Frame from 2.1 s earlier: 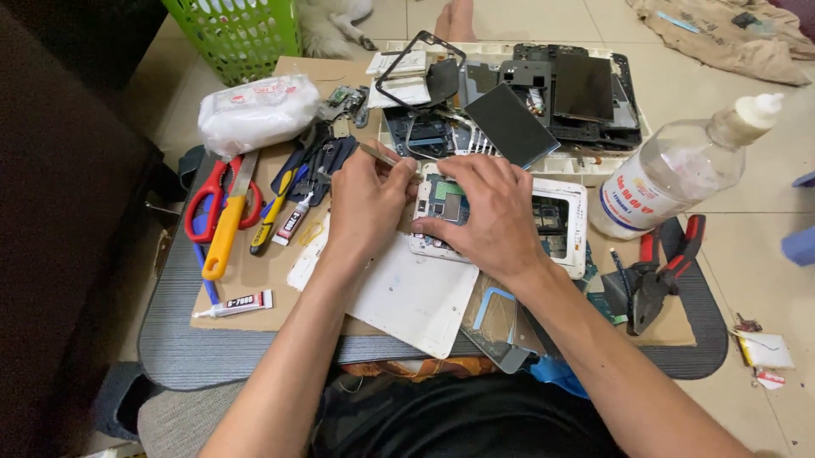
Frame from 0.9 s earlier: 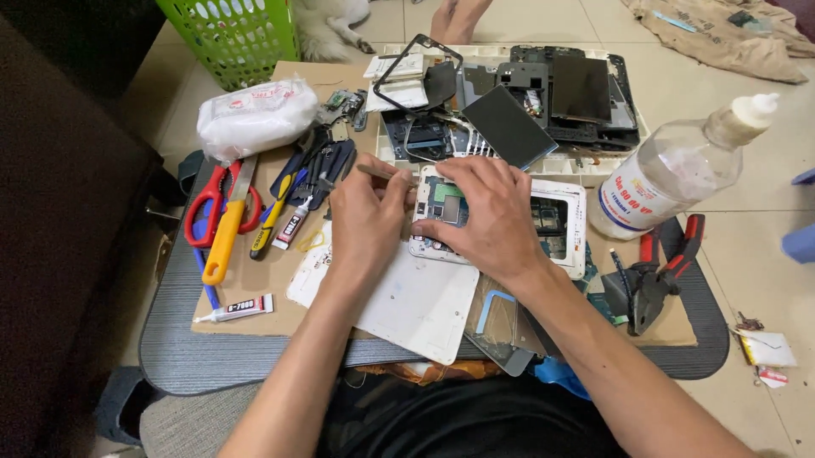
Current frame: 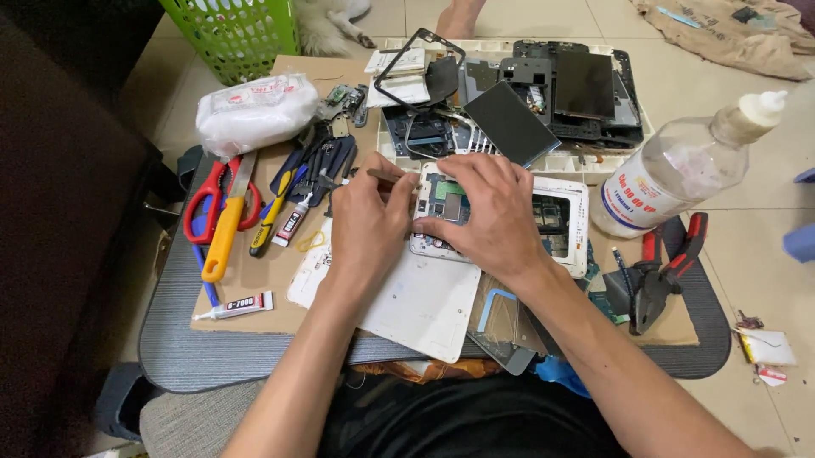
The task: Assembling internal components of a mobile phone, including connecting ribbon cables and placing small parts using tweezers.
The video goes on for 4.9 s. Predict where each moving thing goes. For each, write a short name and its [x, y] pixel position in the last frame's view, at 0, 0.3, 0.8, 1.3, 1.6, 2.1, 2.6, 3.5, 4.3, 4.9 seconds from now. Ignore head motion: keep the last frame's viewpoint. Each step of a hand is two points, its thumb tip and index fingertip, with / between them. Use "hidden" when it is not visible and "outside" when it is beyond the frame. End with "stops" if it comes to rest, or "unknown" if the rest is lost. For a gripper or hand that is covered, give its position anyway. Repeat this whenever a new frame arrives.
metal tweezers: [392, 179] [395, 180] [394, 189] [390, 189] [387, 189] [393, 195] [385, 182] [391, 193] [396, 191] [413, 212]
left hand: [412, 181]/[408, 183] [414, 181]/[410, 184] [414, 190]/[410, 194] [414, 188]/[412, 192] [413, 187]/[410, 192] [417, 193]/[415, 195] [408, 180]/[402, 185] [410, 193]/[406, 199] [414, 189]/[413, 194] [422, 198]/[422, 213]
right hand: [409, 226]/[438, 167] [409, 227]/[438, 167] [423, 212]/[443, 162] [434, 205]/[432, 198] [436, 203]/[440, 202] [432, 206]/[439, 203] [411, 222]/[444, 163] stops

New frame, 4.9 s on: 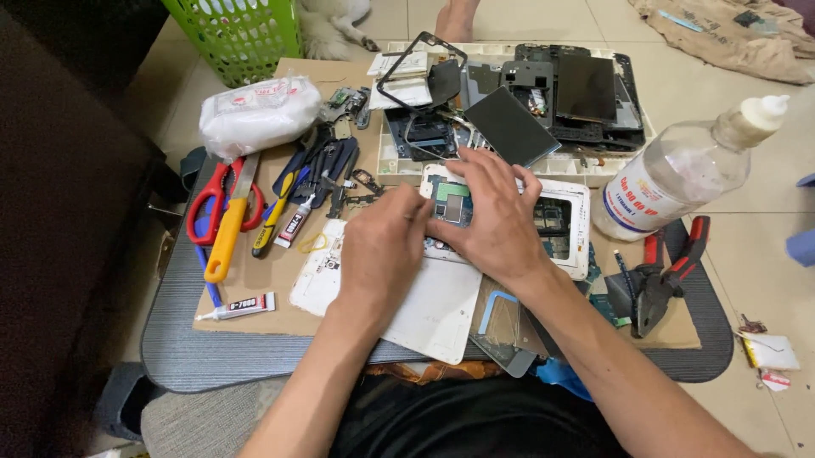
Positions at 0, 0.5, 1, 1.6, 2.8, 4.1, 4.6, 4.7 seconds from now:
metal tweezers: [415, 214] [421, 219] [417, 216] [424, 216] [401, 202] [391, 203] stops
left hand: [424, 200]/[424, 216] [430, 205]/[426, 220] [427, 205]/[423, 217] [430, 199]/[426, 213] [419, 197]/[414, 202] stops

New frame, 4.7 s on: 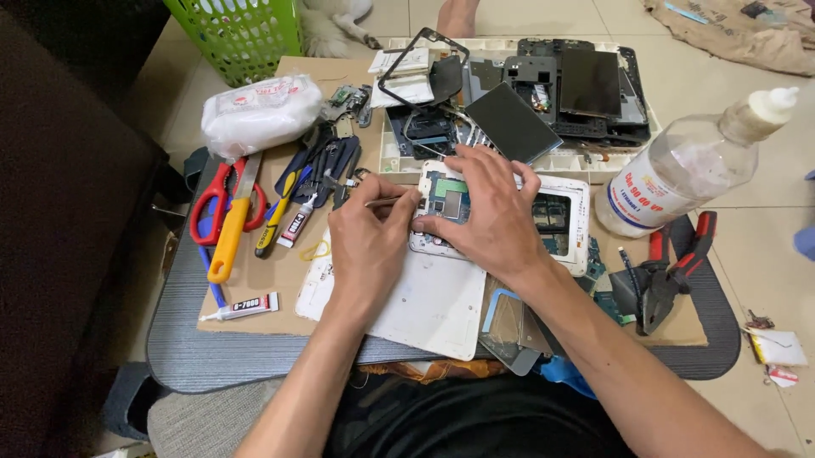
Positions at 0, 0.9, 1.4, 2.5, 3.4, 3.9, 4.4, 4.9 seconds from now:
right hand: [410, 222]/[446, 161] [412, 219]/[446, 159] [412, 220]/[447, 160] [413, 221]/[448, 162] [411, 222]/[447, 161] [423, 209]/[435, 195] [436, 199]/[432, 196] [438, 201]/[434, 188]

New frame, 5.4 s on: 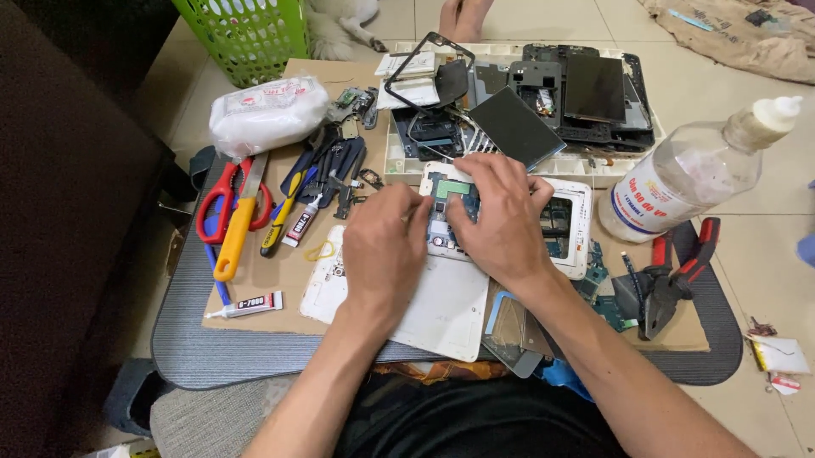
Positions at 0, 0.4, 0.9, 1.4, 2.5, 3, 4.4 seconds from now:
metal tweezers: [415, 211] [416, 212] [410, 209] [401, 201] [391, 199] [379, 197] [390, 198]
left hand: [425, 196]/[424, 205] [428, 195]/[426, 208] [423, 195]/[425, 204] [420, 193]/[418, 199] [414, 196]/[413, 200] [402, 192]/[404, 198] [419, 193]/[417, 198]
right hand: [452, 198]/[455, 164] [449, 197]/[454, 164] [451, 196]/[454, 165] [451, 196]/[454, 164] [450, 198]/[454, 167] [443, 199]/[445, 177] [436, 197]/[435, 199]

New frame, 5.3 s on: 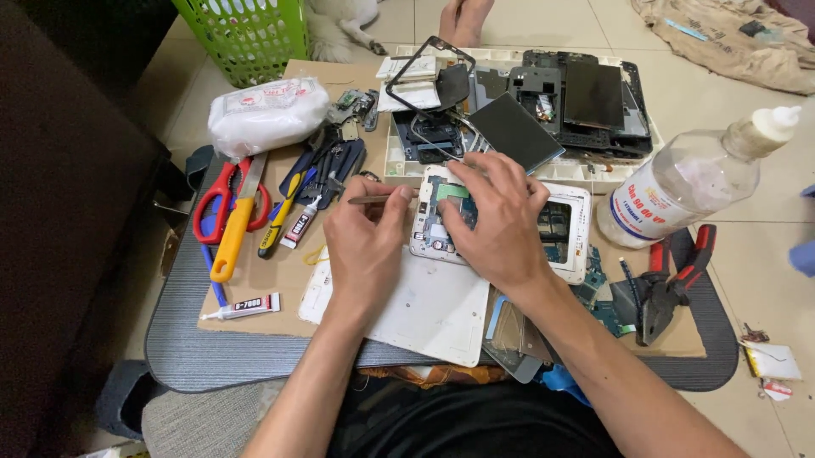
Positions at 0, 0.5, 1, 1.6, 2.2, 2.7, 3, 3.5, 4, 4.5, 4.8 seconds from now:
metal tweezers: [378, 198] [385, 209] [394, 210] [417, 220] [398, 209] [389, 201] [387, 200] [378, 199] [386, 199] [403, 212] [405, 216]
left hand: [407, 191]/[403, 199] [410, 207]/[408, 211] [415, 205]/[412, 209] [426, 214]/[431, 221] [420, 204]/[416, 209] [416, 205]/[411, 209] [412, 202]/[409, 204] [410, 199]/[405, 200] [412, 202]/[407, 203] [420, 206]/[417, 214] [417, 208]/[417, 217]
right hand: [442, 200]/[447, 166] [439, 201]/[445, 166] [439, 201]/[445, 165] [442, 204]/[447, 172] [439, 205]/[444, 180] [435, 211]/[424, 196] [431, 217]/[423, 208] [431, 214]/[427, 210] [429, 215]/[427, 208] [424, 217]/[434, 174] [425, 220]/[434, 174]

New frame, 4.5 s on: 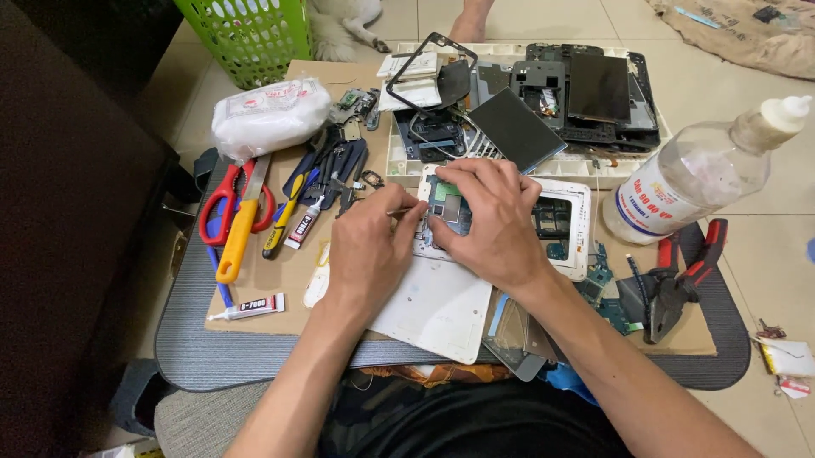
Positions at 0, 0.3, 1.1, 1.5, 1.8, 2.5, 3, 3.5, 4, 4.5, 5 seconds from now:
metal tweezers: [404, 211] [405, 215] [406, 216] [404, 217] [400, 209] [393, 204] [389, 200] [388, 201] [389, 203] stops

